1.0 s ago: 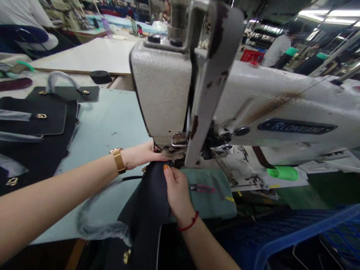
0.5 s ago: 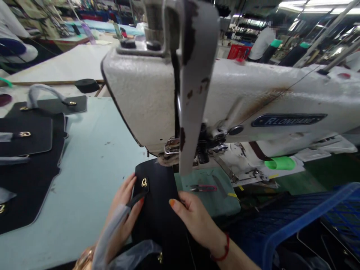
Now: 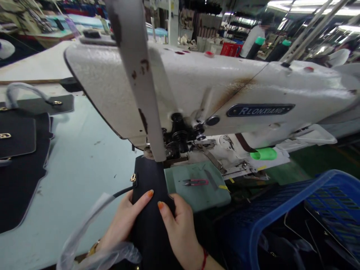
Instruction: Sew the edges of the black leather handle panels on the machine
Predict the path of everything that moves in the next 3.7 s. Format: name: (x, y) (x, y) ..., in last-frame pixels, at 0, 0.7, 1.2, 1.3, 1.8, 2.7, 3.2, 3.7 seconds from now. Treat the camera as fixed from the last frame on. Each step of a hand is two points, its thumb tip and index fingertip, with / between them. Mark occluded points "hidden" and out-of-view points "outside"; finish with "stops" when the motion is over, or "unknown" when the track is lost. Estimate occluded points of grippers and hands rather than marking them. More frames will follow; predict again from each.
black leather panel with plastic-wrapped handle: (153, 221) (152, 218) (151, 210) (151, 207) (150, 195) (145, 188) (138, 183) (131, 178)
left hand: (153, 189)/(150, 189) (151, 188)/(149, 187) (151, 176)/(149, 175) (151, 173)/(149, 172) (150, 162)/(150, 160) (150, 151)/(149, 148) unknown
right hand: (162, 203)/(161, 203) (163, 200)/(165, 214) (161, 186)/(165, 200) (160, 182)/(164, 196) (158, 170)/(160, 183) (161, 162)/(162, 176) (162, 160)/(162, 174) (159, 159)/(157, 173)

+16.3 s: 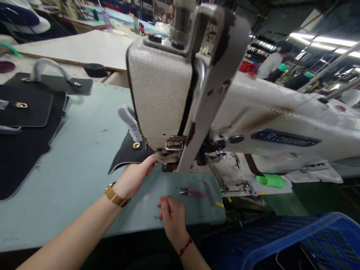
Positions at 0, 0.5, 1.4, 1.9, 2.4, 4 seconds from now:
black leather panel with plastic-wrapped handle: (135, 150) (125, 165) (122, 174) (122, 200) (125, 187) (103, 168)
left hand: (159, 154)/(154, 166) (158, 160)/(162, 159) unknown
right hand: (164, 196)/(157, 212) (166, 196)/(161, 212) (155, 165)/(152, 180) (160, 168)/(161, 183) (163, 181)/(167, 197) (163, 178)/(160, 192)

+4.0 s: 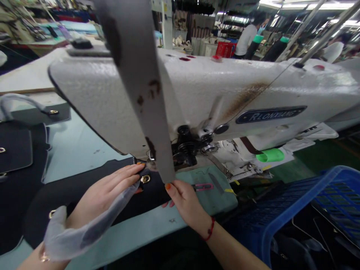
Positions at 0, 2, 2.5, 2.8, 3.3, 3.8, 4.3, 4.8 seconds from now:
black leather panel with plastic-wrapped handle: (101, 191) (109, 181) (105, 182) (102, 183) (98, 184) (112, 222) (112, 224) (120, 232)
right hand: (165, 183)/(167, 197) (159, 166)/(156, 182) (164, 179)/(159, 193) (165, 205)/(164, 218) (165, 206)/(164, 216) (167, 207)/(166, 216) (166, 182)/(155, 186) (152, 176)/(157, 192)

